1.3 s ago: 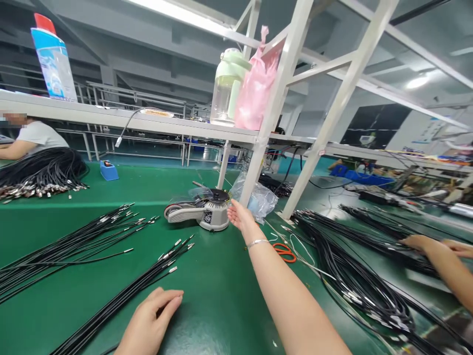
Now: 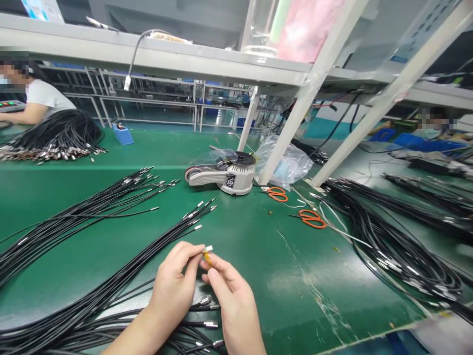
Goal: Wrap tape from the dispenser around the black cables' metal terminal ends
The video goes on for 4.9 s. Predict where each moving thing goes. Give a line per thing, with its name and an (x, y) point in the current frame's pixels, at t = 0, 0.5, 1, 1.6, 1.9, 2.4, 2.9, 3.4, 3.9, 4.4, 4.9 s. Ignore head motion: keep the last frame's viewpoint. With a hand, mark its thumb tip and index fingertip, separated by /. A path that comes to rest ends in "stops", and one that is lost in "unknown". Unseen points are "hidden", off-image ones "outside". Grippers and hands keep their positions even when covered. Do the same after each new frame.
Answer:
black cable with metal ends: (208, 248) (206, 245) (206, 245) (202, 239) (207, 244) (208, 250) (209, 251) (209, 257) (211, 272) (221, 286) (221, 291)
piece of yellow tape: (207, 257) (205, 254) (205, 254) (198, 243) (203, 248) (204, 255) (204, 256) (204, 260) (207, 279) (212, 286) (216, 293)
left hand: (200, 253)/(208, 250) (195, 254)/(205, 256) (194, 255)/(208, 252) (192, 250)/(200, 241) (195, 255)/(205, 246) (198, 254)/(201, 261) (203, 254)/(201, 264) (205, 261)/(201, 274) (208, 285)/(201, 296) (218, 286)/(215, 299) (191, 296)/(198, 294)
right hand: (210, 267)/(205, 254) (207, 267)/(203, 252) (207, 266)/(202, 252) (213, 267)/(207, 251) (207, 247)/(203, 255) (207, 258)/(204, 263) (207, 258)/(204, 264) (206, 261)/(205, 268) (212, 277)/(208, 277) (223, 285)/(224, 295) (223, 288)/(225, 301)

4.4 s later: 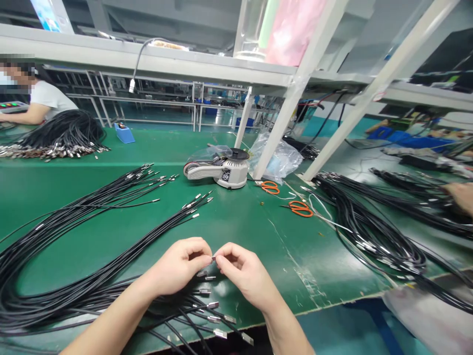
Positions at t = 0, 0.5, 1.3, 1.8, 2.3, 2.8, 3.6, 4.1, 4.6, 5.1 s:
black cable with metal ends: (214, 257) (215, 263) (215, 270) (216, 272) hidden hidden hidden hidden hidden hidden
black cable with metal ends: hidden hidden hidden hidden (196, 216) (203, 237) (199, 231) stops
piece of yellow tape: (207, 258) (211, 265) (214, 270) hidden hidden hidden hidden hidden hidden hidden
piece of yellow tape: hidden hidden hidden hidden hidden hidden (211, 233) (198, 240) stops
left hand: (212, 257)/(209, 268) (189, 266)/(195, 267) (212, 272)/(208, 280) (212, 272)/(214, 283) (191, 218)/(194, 223) (201, 241)/(207, 235) (191, 234)/(200, 228) (192, 236)/(198, 232) (191, 237)/(196, 243) (191, 237)/(199, 240)
right hand: (216, 255)/(216, 264) (217, 260)/(218, 271) (218, 266)/(221, 279) (219, 270)/(223, 282) (233, 274)/(233, 294) (254, 163)/(251, 167) (216, 230)/(212, 229) (199, 255)/(198, 240) (201, 254)/(199, 241) (202, 252)/(199, 240)

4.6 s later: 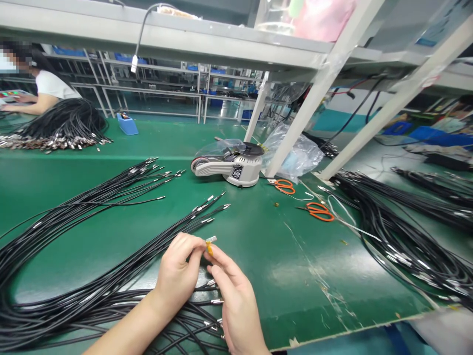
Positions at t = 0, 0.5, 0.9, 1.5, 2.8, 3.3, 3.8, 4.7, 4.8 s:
black cable with metal ends: (211, 240) (212, 239) (212, 237) (212, 238) (209, 242) (209, 243) (212, 266) (215, 275) (214, 277)
piece of yellow tape: (209, 248) (211, 248) (210, 247) (210, 243) (205, 247) (204, 248) (209, 267) hidden hidden
left hand: (202, 244)/(207, 251) (202, 245)/(210, 248) (203, 244)/(211, 240) (203, 244)/(207, 245) (209, 247)/(203, 256) (206, 248)/(203, 258) (210, 268)/(204, 278) (212, 274)/(210, 287) (212, 277)/(208, 292)
right hand: (213, 265)/(210, 248) (214, 263)/(210, 247) (217, 261)/(212, 246) (208, 244)/(207, 252) (206, 250)/(204, 256) (207, 248)/(206, 254) (212, 255)/(210, 242) (221, 278)/(213, 279) (219, 280)/(213, 282)

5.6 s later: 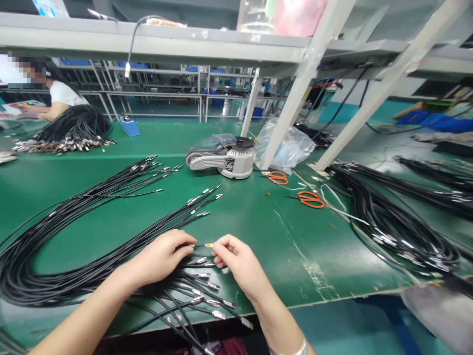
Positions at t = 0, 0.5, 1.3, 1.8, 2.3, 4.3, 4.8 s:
black cable with metal ends: (211, 246) (212, 250) (213, 255) (214, 255) (213, 255) hidden hidden
piece of yellow tape: (208, 246) (209, 251) (211, 256) (212, 256) hidden hidden hidden
left hand: (194, 247)/(199, 245) (205, 251)/(201, 263) (210, 256)/(206, 268) (212, 256)/(209, 266) (212, 254)/(209, 265) (212, 225)/(211, 229) unknown
right hand: (213, 242)/(214, 251) (215, 248)/(215, 257) (216, 252)/(217, 260) (216, 252)/(216, 259) (216, 253)/(220, 261) (217, 220)/(213, 219) (258, 144)/(256, 148)

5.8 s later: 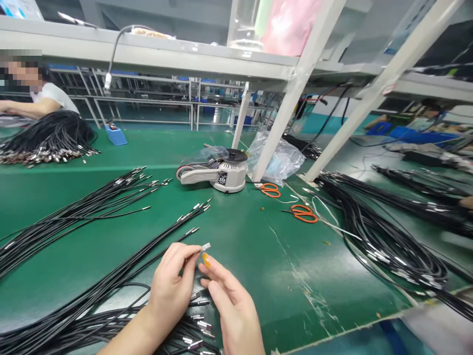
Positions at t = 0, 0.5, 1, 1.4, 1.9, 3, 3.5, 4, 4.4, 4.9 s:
black cable with metal ends: (205, 247) (205, 247) (204, 247) (204, 244) (206, 246) (205, 250) (207, 251) (209, 260) (206, 282) (217, 281)
piece of yellow tape: (206, 260) (205, 257) (204, 257) (201, 254) (203, 249) (203, 255) (204, 256) (205, 265) (203, 287) (212, 290)
left hand: (196, 255)/(203, 250) (192, 259)/(204, 259) (191, 259)/(205, 253) (190, 257)/(202, 243) (194, 254)/(199, 250) (197, 256)/(199, 264) (203, 257)/(200, 267) (205, 269)/(202, 281) (203, 285)/(200, 300) (220, 287)/(217, 294)
right hand: (211, 280)/(206, 261) (210, 278)/(205, 257) (207, 277)/(203, 256) (207, 274)/(202, 255) (217, 258)/(211, 251) (205, 258)/(203, 263) (206, 257)/(204, 264) (206, 266)/(207, 273) (204, 282)/(203, 282) (220, 279)/(224, 292)

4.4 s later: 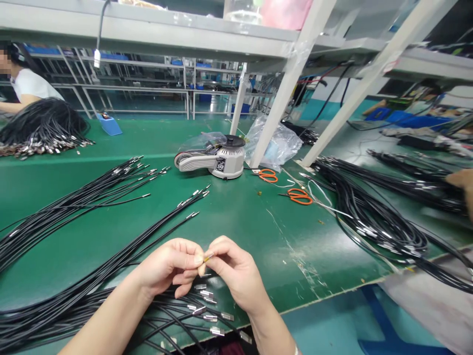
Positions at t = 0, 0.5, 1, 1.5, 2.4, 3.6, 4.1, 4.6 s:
black cable with metal ends: (208, 255) (218, 255) (225, 265) (224, 259) (225, 268) hidden hidden hidden
piece of yellow tape: (205, 260) (214, 263) (221, 265) (220, 261) hidden hidden hidden hidden
bunch of black cables: hidden hidden hidden hidden hidden outside outside (163, 282)
left hand: (206, 258)/(203, 271) (221, 260)/(218, 267) (206, 255)/(210, 260) (204, 270)/(202, 280) (228, 268)/(225, 279) outside outside (164, 275)/(172, 262)
right hand: (206, 256)/(205, 256) (221, 253)/(225, 264) (226, 260)/(229, 270) (227, 254)/(227, 263) (227, 263)/(229, 273) unknown

